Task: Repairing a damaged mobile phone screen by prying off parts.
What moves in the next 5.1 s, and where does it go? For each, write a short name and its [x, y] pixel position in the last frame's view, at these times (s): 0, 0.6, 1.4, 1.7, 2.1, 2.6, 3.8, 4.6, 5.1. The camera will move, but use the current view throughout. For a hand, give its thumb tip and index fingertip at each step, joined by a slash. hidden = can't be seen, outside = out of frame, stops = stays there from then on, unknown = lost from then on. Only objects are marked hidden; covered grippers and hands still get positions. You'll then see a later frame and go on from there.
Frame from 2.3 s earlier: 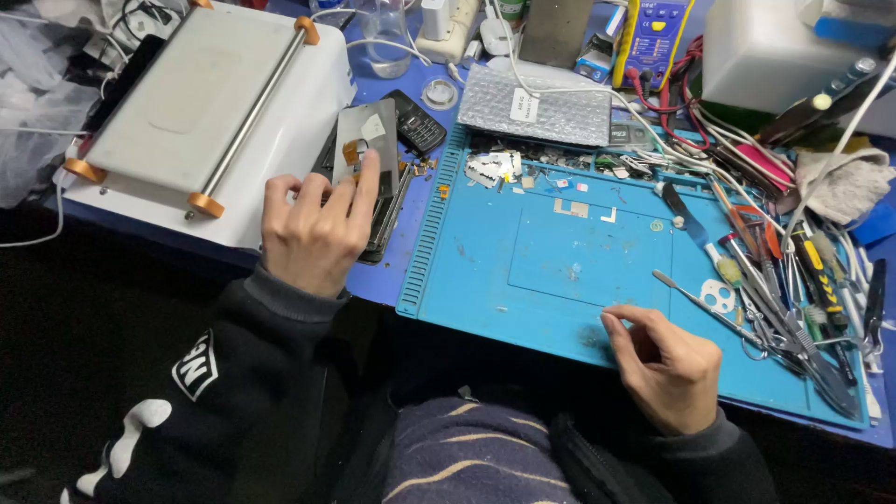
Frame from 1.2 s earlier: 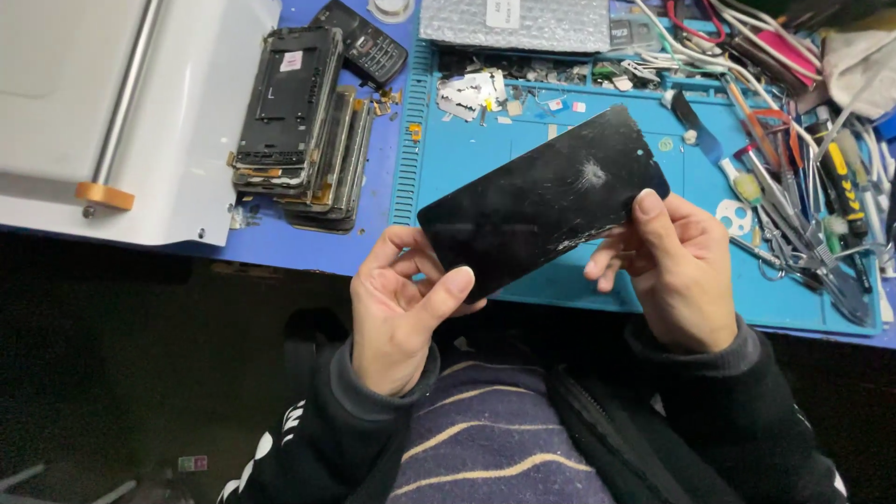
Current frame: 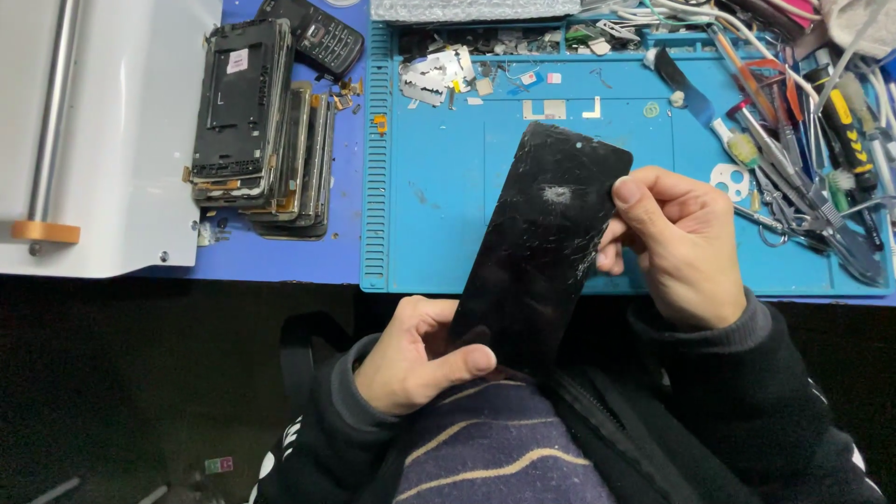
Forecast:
cracked phone screen panel: [538, 249] [522, 258] [516, 242] [511, 244] [510, 246] [521, 238] [496, 229] [501, 231] [513, 231]
left hand: [490, 356]/[506, 347] [445, 203]/[575, 255] [459, 192]/[561, 212] [451, 188]/[556, 221] [448, 186]/[557, 225] [522, 220]/[540, 190] [451, 184]/[543, 213] [456, 186]/[550, 224] [462, 182]/[560, 223]
right hand: [626, 185]/[615, 209] [594, 196]/[573, 210] [572, 210]/[569, 216] [571, 208]/[567, 220] [569, 213]/[567, 224] [569, 212]/[573, 215] [601, 214]/[611, 203] [694, 397]/[700, 389] unknown

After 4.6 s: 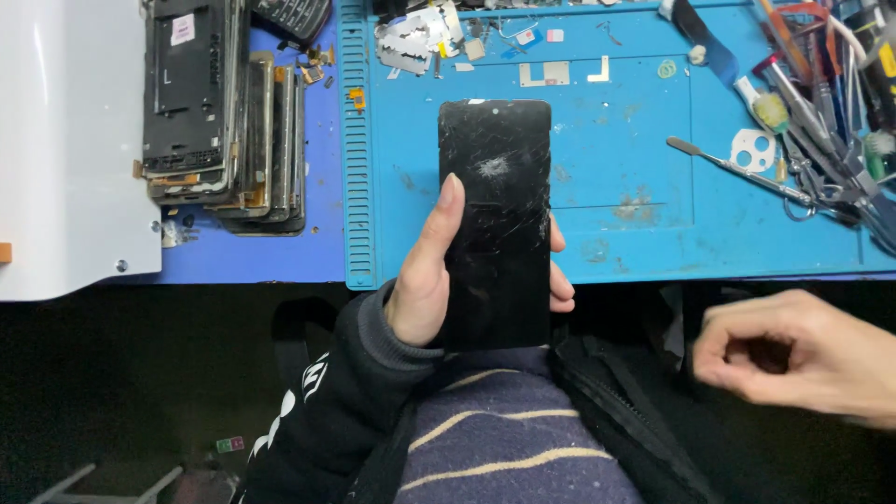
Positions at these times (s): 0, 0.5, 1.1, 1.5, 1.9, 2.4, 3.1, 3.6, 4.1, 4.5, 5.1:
cracked phone screen panel: [494, 224] [507, 224] [507, 217] [487, 206] [495, 222] [485, 207] [470, 219] [476, 162] [483, 197] [484, 217] [479, 219]
left hand: [438, 175]/[549, 212] [444, 172]/[561, 210] [445, 171]/[554, 197] [427, 163]/[535, 179] [435, 151]/[540, 180] [424, 135]/[544, 196] [403, 149]/[524, 185] [367, 94]/[535, 105] [368, 130]/[496, 115] [379, 138]/[470, 81] [363, 140]/[463, 90]

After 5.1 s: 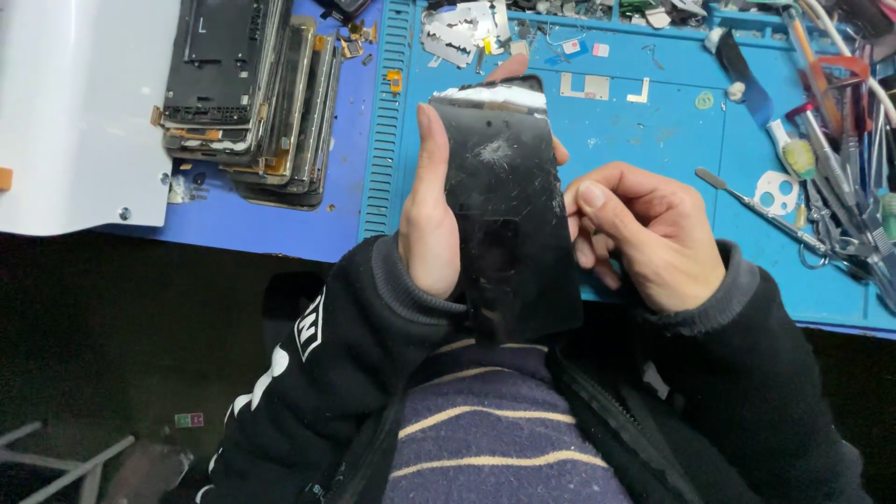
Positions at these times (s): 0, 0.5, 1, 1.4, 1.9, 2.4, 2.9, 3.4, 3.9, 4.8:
cracked phone screen panel: [510, 210] [584, 149] [589, 172] [595, 178] [592, 181] [594, 179] [597, 181] [585, 177] [583, 195] [574, 218]
left hand: [414, 106]/[518, 74] [372, 147]/[517, 63] [515, 176]/[538, 83] [521, 181]/[549, 85] [540, 157]/[540, 100] [535, 143]/[536, 125] [483, 129]/[536, 120] [523, 142]/[546, 142] [552, 167]/[574, 151] [501, 212]/[457, 105]
right hand: [588, 193]/[569, 214] [646, 212]/[632, 204] [633, 252]/[650, 222] [621, 255]/[763, 123] [627, 263]/[785, 145] [628, 265]/[814, 154] [626, 273]/[826, 179] [621, 249]/[682, 180] [601, 266]/[607, 210] [605, 281]/[591, 215]

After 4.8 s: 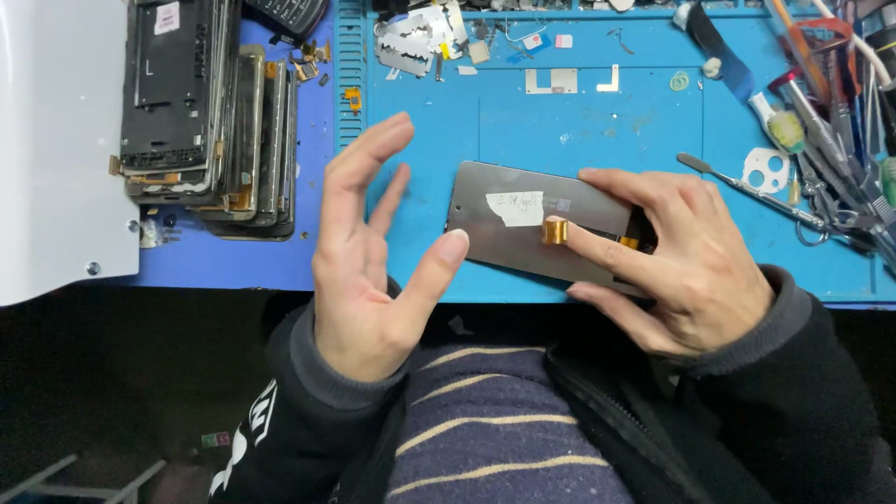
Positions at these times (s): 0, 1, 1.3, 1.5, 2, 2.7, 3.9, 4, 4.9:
cracked phone screen panel: [552, 225] [563, 230] [570, 224] stops
metal pry tool: [773, 204] outside [843, 141] [794, 148] [805, 203] [787, 210] [793, 209] [799, 215] [797, 180]
left hand: [462, 244]/[401, 142] [620, 270]/[646, 224] [637, 257]/[677, 217] [637, 258]/[663, 211] [639, 253]/[658, 213] [640, 245]/[654, 211] [638, 240]/[661, 205] [639, 241]/[661, 206] [636, 242]/[666, 195]
right hand: [587, 290]/[562, 227] [830, 211]/[860, 188] [825, 146]/[842, 115] [763, 156]/[779, 144] [768, 218]/[758, 194] [727, 210]/[738, 205] [733, 204]/[742, 207] [734, 205]/[743, 206] [745, 189]/[769, 187]

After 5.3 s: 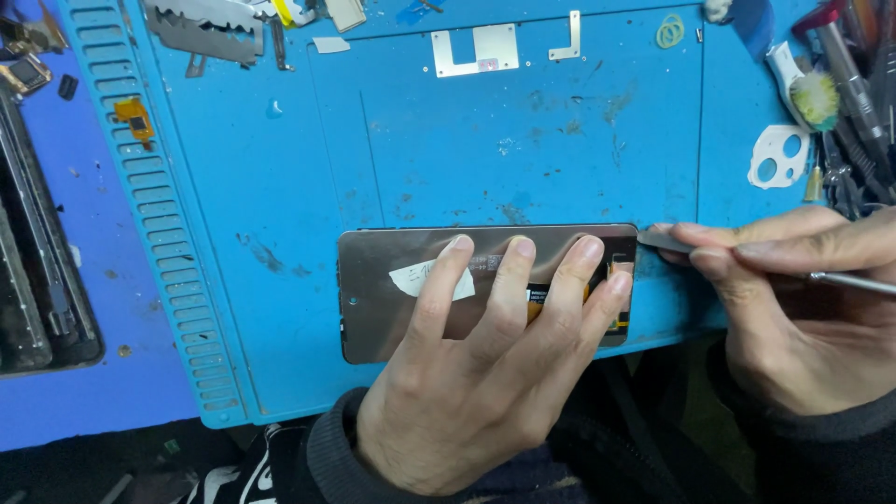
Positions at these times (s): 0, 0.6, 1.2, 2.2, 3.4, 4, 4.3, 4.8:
metal pry tool: [809, 274] [807, 288] [798, 286] [795, 279] [803, 287] [821, 302] [826, 293] [826, 304]
left hand: [578, 337]/[617, 272] [580, 335]/[615, 274] [579, 334]/[615, 275] [576, 340]/[613, 273] [581, 346]/[617, 276] [597, 344]/[629, 276] [600, 340]/[639, 275] [587, 338]/[639, 275]
right hand: [712, 230]/[737, 243] [705, 239]/[712, 261] [692, 232]/[706, 242] [696, 235]/[705, 240] [696, 235]/[762, 253] [703, 247]/[776, 255] [702, 250]/[774, 250] [713, 256]/[779, 255]

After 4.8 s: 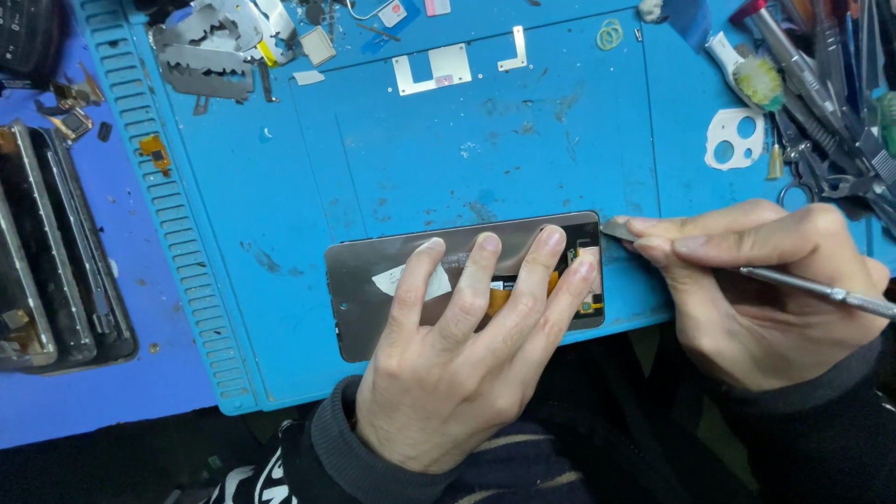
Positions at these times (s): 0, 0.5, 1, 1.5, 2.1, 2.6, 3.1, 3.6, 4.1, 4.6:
metal pry tool: [759, 273] [755, 290] [752, 290] [749, 296] [749, 282] [738, 286] [731, 279] [783, 269] [747, 237] [744, 264]
left hand: [546, 319]/[585, 258] [559, 320]/[583, 256] [556, 321]/[581, 259] [556, 323]/[575, 261] [548, 326]/[571, 263] [549, 323]/[563, 262] [542, 326]/[562, 265] [542, 329]/[569, 273] [547, 321]/[564, 268] [535, 300]/[542, 255]
right hand: [660, 238]/[711, 231] [645, 243]/[699, 242] [647, 251]/[703, 247] [635, 246]/[691, 238] [632, 241]/[687, 244] [631, 241]/[689, 244] [626, 235]/[684, 252] [681, 221]/[711, 226] [668, 222]/[694, 221] [669, 243]/[685, 253]

